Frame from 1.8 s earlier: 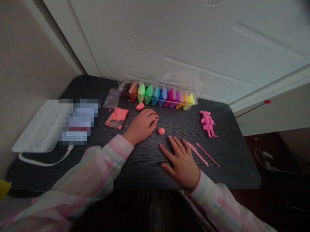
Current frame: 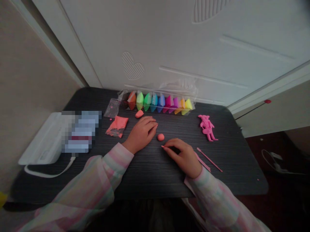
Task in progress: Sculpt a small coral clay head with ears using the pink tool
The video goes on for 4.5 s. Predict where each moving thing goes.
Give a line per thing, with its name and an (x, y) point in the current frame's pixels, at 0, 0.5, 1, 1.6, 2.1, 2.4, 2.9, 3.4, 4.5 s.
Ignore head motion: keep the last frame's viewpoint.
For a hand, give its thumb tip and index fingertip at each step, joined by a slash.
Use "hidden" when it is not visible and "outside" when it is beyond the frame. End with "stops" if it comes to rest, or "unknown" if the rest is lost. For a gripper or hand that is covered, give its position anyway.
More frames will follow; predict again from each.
small coral clay strip: (163, 147) (169, 121) (171, 118) (171, 119) (171, 119) (172, 120) (170, 122) (176, 139) hidden
left hand: (157, 128)/(159, 126) (157, 127)/(160, 126) (160, 143)/(166, 132) (161, 141)/(164, 136) (160, 142)/(164, 137) (161, 143)/(166, 136) (162, 141)/(164, 133) (163, 139)/(164, 133) (163, 137)/(163, 133)
right hand: (166, 148)/(164, 148) (170, 121)/(169, 120) (173, 120)/(170, 119) (174, 120)/(171, 119) (173, 121)/(170, 119) (173, 121)/(171, 119) (171, 123)/(170, 120) (176, 144)/(174, 135) (174, 176)/(170, 155)

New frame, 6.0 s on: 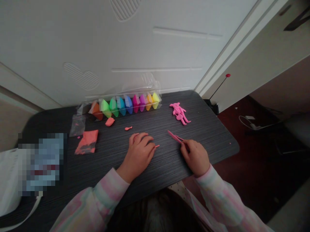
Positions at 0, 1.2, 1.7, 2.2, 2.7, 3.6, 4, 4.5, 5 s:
pink plastic sculpting knife: (177, 139) (163, 150) (163, 150) (163, 149) (164, 151) (162, 151) (162, 149) (172, 143) (168, 138)
left hand: (155, 148)/(155, 149) (153, 147)/(154, 147) (152, 147)/(156, 143) (152, 147)/(156, 144) (151, 147)/(155, 143) (149, 145)/(151, 144) (148, 144)/(150, 142) (148, 145)/(152, 142) (135, 141)/(134, 136)
right hand: (182, 145)/(181, 144) (170, 156)/(166, 152) (170, 156)/(166, 151) (170, 156)/(166, 151) (171, 157)/(166, 152) (169, 158)/(165, 152) (172, 156)/(167, 151) (178, 149)/(175, 143) (169, 140)/(168, 137)

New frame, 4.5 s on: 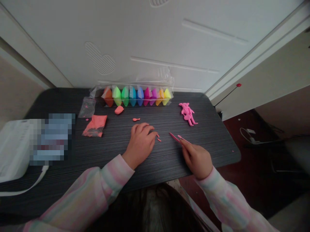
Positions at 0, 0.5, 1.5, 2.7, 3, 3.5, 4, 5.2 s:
pink plastic sculpting knife: (178, 140) (175, 135) hidden hidden hidden hidden hidden hidden
small coral clay strip: hidden (157, 135) (157, 134) (147, 120) (146, 123) (145, 125) stops
left hand: (155, 138)/(158, 136) (142, 132)/(142, 128) (144, 137)/(145, 130) (146, 139)/(142, 122) (146, 141)/(142, 124) stops
right hand: (183, 148)/(179, 141) (175, 137)/(174, 134) (158, 135)/(158, 136) (151, 121)/(149, 123) (149, 123)/(147, 126) (148, 125)/(147, 126) stops

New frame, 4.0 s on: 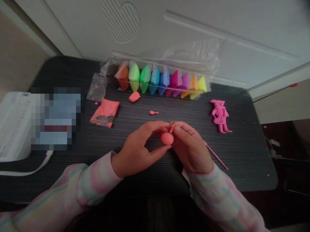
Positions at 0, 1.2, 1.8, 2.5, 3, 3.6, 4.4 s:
coral clay ball: (167, 139) (167, 138) (166, 137) (158, 128) stops
small coral clay strip: (172, 130) (173, 130) (173, 128) (195, 139) (185, 140) stops
left hand: (166, 148)/(169, 126) (165, 148)/(170, 127) (165, 145)/(168, 125) (160, 134)/(161, 125) (159, 134)/(162, 124) (160, 132)/(164, 122) (167, 144)/(170, 139)
right hand: (175, 129)/(174, 129) (175, 130)/(174, 130) (177, 127)/(176, 129) (195, 141)/(194, 141) (194, 147)/(192, 141) (188, 147)/(186, 141) (180, 151)/(178, 147)

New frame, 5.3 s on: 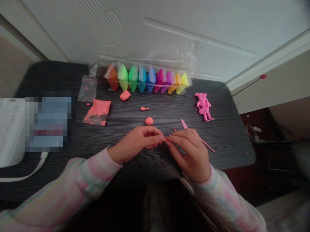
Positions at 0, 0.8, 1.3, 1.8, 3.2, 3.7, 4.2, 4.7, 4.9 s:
pink plastic sculpting knife: (185, 126) (185, 126) (185, 126) (192, 133) (177, 147) (177, 147) (176, 147) stops
small coral clay strip: (164, 139) (168, 142) (169, 140) (169, 140) (170, 139) (170, 140) (170, 140) (171, 141) (169, 138)
left hand: (164, 138)/(163, 141) (160, 129)/(163, 135) (161, 134)/(161, 137) (169, 145)/(167, 142) (166, 141)/(168, 140) (165, 140)/(170, 138) (165, 141)/(171, 139) (166, 141)/(170, 137) (166, 139)/(170, 135)
right hand: (169, 145)/(165, 141) (172, 144)/(168, 141) (191, 145)/(192, 137) (196, 141)/(195, 140) (183, 160)/(178, 149) (183, 160)/(177, 149) (183, 160)/(177, 149) (181, 160)/(177, 149) (179, 159)/(176, 148)

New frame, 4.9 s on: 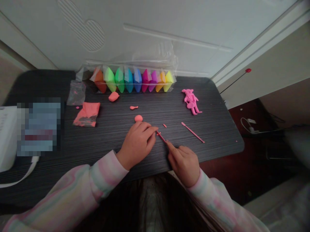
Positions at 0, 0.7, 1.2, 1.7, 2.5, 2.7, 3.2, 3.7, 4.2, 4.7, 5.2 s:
pink plastic sculpting knife: (165, 140) (167, 143) (165, 141) (180, 130) (169, 116) stops
small coral clay strip: (158, 133) (160, 135) (158, 134) (162, 136) (153, 125) (143, 118) (142, 122) stops
left hand: (155, 134)/(159, 130) (154, 134)/(159, 129) (156, 136)/(158, 134) (157, 136)/(158, 136) (152, 126)/(155, 126) (141, 118)/(146, 119) (140, 122)/(143, 123) (142, 124)/(144, 124) stops
right hand: (170, 153)/(167, 143) (172, 155)/(168, 145) (171, 154)/(167, 144) (185, 140)/(184, 133) (156, 134)/(153, 119) (142, 125)/(136, 113) (144, 124)/(139, 120) (144, 127)/(139, 122) stops

